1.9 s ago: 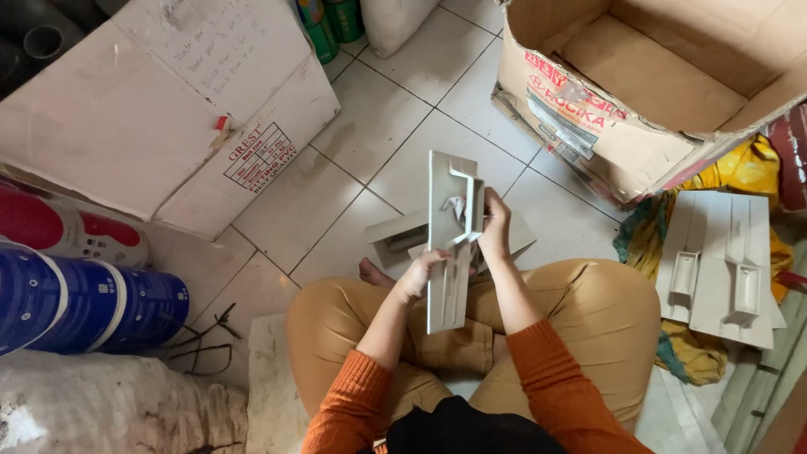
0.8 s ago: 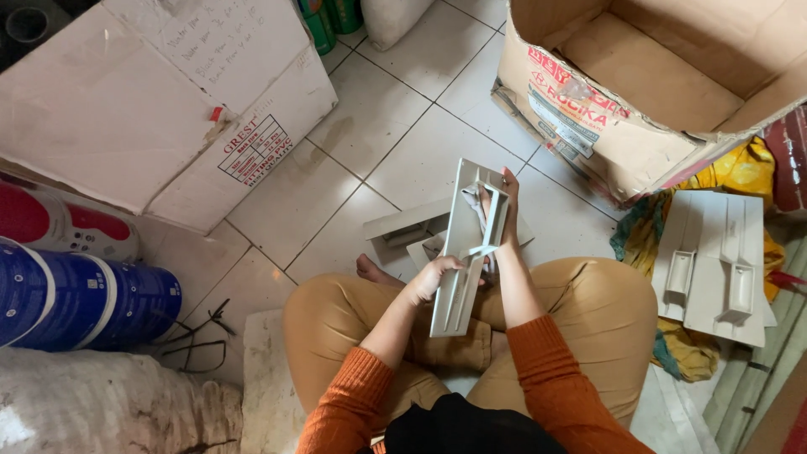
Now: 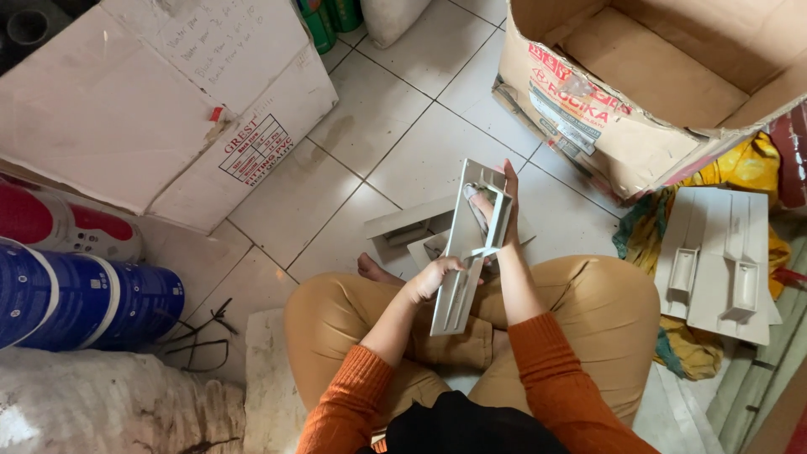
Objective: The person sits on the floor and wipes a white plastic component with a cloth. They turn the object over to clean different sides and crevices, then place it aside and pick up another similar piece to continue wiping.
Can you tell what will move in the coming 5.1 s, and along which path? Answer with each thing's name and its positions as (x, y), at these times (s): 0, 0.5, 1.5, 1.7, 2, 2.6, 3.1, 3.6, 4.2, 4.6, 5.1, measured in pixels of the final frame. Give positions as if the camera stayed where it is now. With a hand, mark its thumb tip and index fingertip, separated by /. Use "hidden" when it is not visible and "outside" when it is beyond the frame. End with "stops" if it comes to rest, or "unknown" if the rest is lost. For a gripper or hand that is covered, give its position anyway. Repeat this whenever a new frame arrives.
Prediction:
white plastic trowel with handle: (469, 245) (470, 247) (471, 250) (471, 250) (471, 252) (462, 245) (431, 231) (441, 231) (427, 230) (440, 230) (452, 243)
grey wiping cloth: (477, 197) (478, 195) (500, 197) (503, 195) (518, 191) (495, 187) (468, 229) (471, 203) (459, 214) (485, 238) (510, 209)
left hand: (473, 265)/(481, 271) (468, 264)/(471, 267) (466, 264)/(470, 264) (465, 265)/(468, 261) (465, 265)/(467, 264) (456, 259)/(458, 253) (434, 244)/(436, 237) (442, 250)/(443, 232) (436, 242)/(428, 218) (440, 248)/(438, 222) (427, 219)/(472, 226)
right hand: (466, 193)/(506, 160) (477, 194)/(499, 171) (478, 193)/(491, 172) (481, 191)/(493, 169) (514, 180)/(512, 167) (478, 188)/(488, 170) (457, 231)/(454, 222) (466, 191)/(472, 172) (447, 227)/(449, 174) (477, 231)/(469, 193) (509, 189)/(517, 165)

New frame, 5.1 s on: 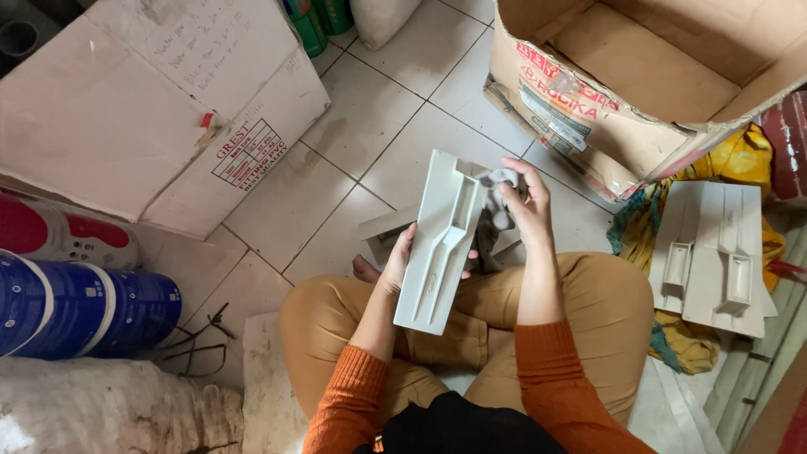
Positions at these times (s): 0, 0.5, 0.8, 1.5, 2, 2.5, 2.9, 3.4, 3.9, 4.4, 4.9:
white plastic trowel with handle: (441, 241) (404, 224) (386, 211) (352, 211) (346, 209) (364, 210) (370, 210) (367, 207) (367, 207) (374, 215) (373, 213)
grey wiping cloth: (498, 206) (486, 236) (478, 239) (471, 231) (467, 233) (467, 227) (465, 235) (454, 231) (433, 221) (427, 233) (425, 236)
left hand: (416, 217)/(461, 223) (410, 245)/(426, 245) (408, 215)/(421, 207) (352, 198)/(366, 191) (350, 198)/(366, 192) (349, 194)/(377, 191) (355, 194)/(387, 190) (351, 191)/(381, 187) (354, 194)/(387, 187) (358, 195)/(393, 195) (363, 200)/(389, 201)
right hand: (496, 186)/(503, 161) (483, 191)/(483, 186) (458, 210)/(460, 202) (484, 218)/(480, 198) (473, 211)/(467, 194) (478, 222)/(477, 210) (463, 202)/(465, 203) (460, 235)/(461, 221) (423, 234)/(420, 204) (423, 263)/(413, 225) (425, 265)/(417, 232)

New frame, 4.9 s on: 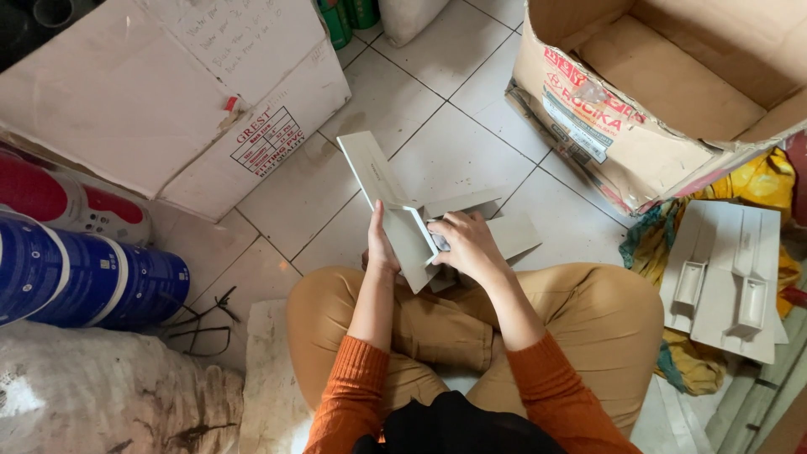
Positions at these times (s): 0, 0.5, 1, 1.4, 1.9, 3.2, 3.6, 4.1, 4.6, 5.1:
white plastic trowel with handle: (391, 209) (392, 200) (386, 206) (395, 203) (406, 204) (387, 204) (391, 200) (406, 205) (369, 212) (360, 202)
grey wiping cloth: (440, 237) (454, 248) (449, 248) (454, 251) (469, 249) (466, 267) (508, 246) (453, 221) (457, 250) (440, 254)
left hand: (383, 196)/(407, 199) (378, 199)/(416, 193) (373, 197)/(408, 190) (376, 200)/(417, 193) (380, 196)/(418, 192) (356, 202)/(405, 180) (360, 200)/(414, 182) (384, 192)/(413, 189) (342, 207)/(377, 184) (337, 197)/(365, 191)
right hand: (438, 265)/(433, 232) (435, 265)/(439, 224) (438, 263)/(430, 239) (443, 261)/(445, 249) (456, 236)/(452, 217) (472, 254)/(448, 253) (492, 235)/(483, 214) (453, 237)/(436, 233) (464, 244)/(444, 242) (435, 248)/(421, 232)

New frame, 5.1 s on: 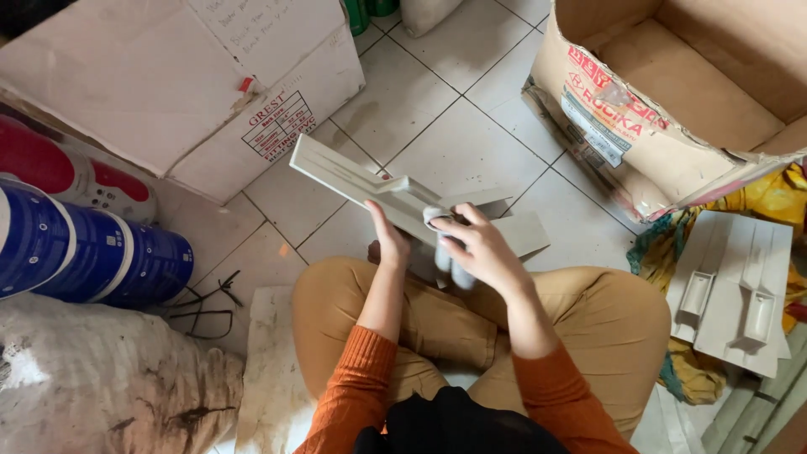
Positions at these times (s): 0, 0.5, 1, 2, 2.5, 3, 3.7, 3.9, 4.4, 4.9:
white plastic trowel with handle: (372, 192) (388, 199) (405, 200) (337, 202) (381, 193) (422, 200) (422, 202) (421, 202) (390, 202) (355, 203)
grey wiping cloth: (450, 248) (424, 228) (434, 223) (421, 256) (474, 212) (445, 264) (468, 215) (455, 204) (452, 217) (462, 231)
left hand: (350, 185)/(377, 181) (378, 199)/(384, 184) (431, 227)/(399, 182) (331, 219)/(332, 216) (339, 193)/(402, 167) (386, 196)/(444, 197) (379, 188)/(428, 185) (385, 185)/(423, 186) (348, 193)/(391, 175) (320, 210)/(345, 194)
right hand: (446, 242)/(432, 225) (430, 240)/(421, 239) (436, 234)/(426, 227) (432, 262)/(428, 235) (485, 205)/(479, 189) (460, 258)/(451, 264) (472, 213)/(456, 206) (455, 218)/(437, 205) (459, 232)/(449, 233) (474, 233)/(455, 228)

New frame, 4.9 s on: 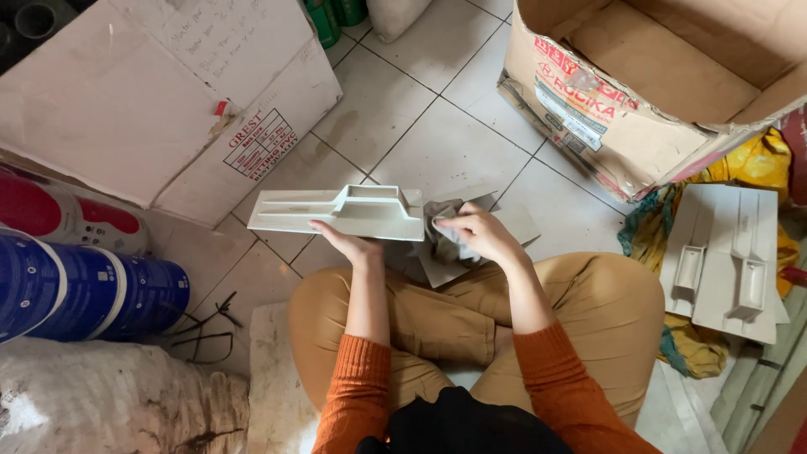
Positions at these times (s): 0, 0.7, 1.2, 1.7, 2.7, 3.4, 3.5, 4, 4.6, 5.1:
white plastic trowel with handle: (338, 213) (360, 203) (440, 153) (785, 110) (775, 219) (780, 227) stops
grey wiping cloth: (449, 230) (460, 237) (458, 254) (466, 232) (464, 231) (458, 227) (457, 228) (461, 207) (442, 215) (468, 225)
left hand: (304, 224)/(329, 205) (327, 191)/(358, 175) (458, 218)/(455, 206) (452, 226)/(455, 227) (445, 229)/(447, 211) (433, 230)/(425, 215) (438, 220)/(435, 204) (420, 203)/(420, 196) (414, 212)/(418, 199) (460, 225)/(428, 187)
right hand: (461, 230)/(441, 228) (461, 214)/(458, 203) (452, 205)/(468, 199) (686, 169)/(721, 174) (805, 231)/outside (472, 216)/(480, 210) (465, 209)/(469, 200) (506, 190)/(499, 184) (461, 216)/(460, 190) (468, 202)/(469, 201)

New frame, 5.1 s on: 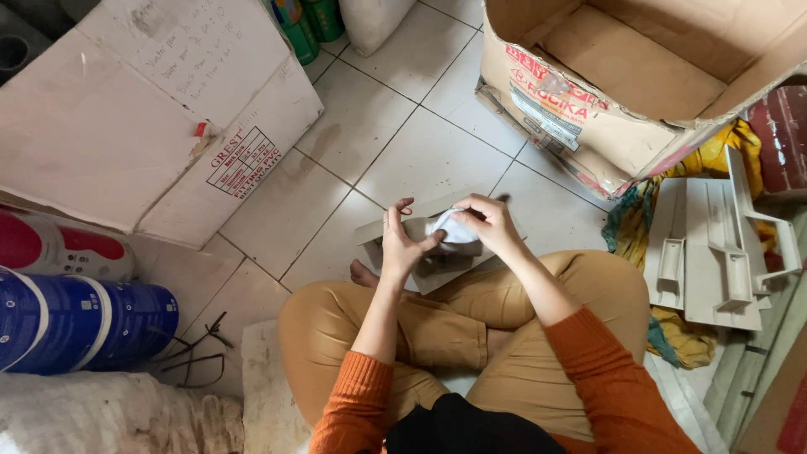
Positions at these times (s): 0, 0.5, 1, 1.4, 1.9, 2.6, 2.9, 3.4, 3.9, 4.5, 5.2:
grey wiping cloth: (451, 235) (452, 228) (438, 224) (478, 210) (558, 165) (554, 177) (553, 177) (517, 181) (473, 185) (539, 166) (488, 168)
white plastic trowel with handle: (465, 251) (465, 251) (465, 251) (465, 251) (465, 251) (467, 237) (476, 246) (452, 206) (467, 209) (483, 224) (469, 255)
left hand: (444, 235)/(410, 199) (400, 219)/(401, 220) (412, 235)/(382, 207) (409, 223)/(389, 209) (409, 240)/(393, 247) (445, 261)/(426, 231) (435, 252)/(428, 238) (411, 227)/(406, 215) (433, 237)/(426, 214) (430, 242)/(422, 230) (461, 256)/(462, 245)
right hand: (450, 212)/(451, 211) (501, 178)/(499, 189) (484, 215)/(482, 205) (531, 170)/(534, 174) (572, 169)/(579, 152) (542, 174)/(547, 158) (528, 182)/(532, 166) (482, 213)/(487, 194) (447, 204)/(447, 177) (533, 155)/(557, 139) (496, 170)/(508, 157)

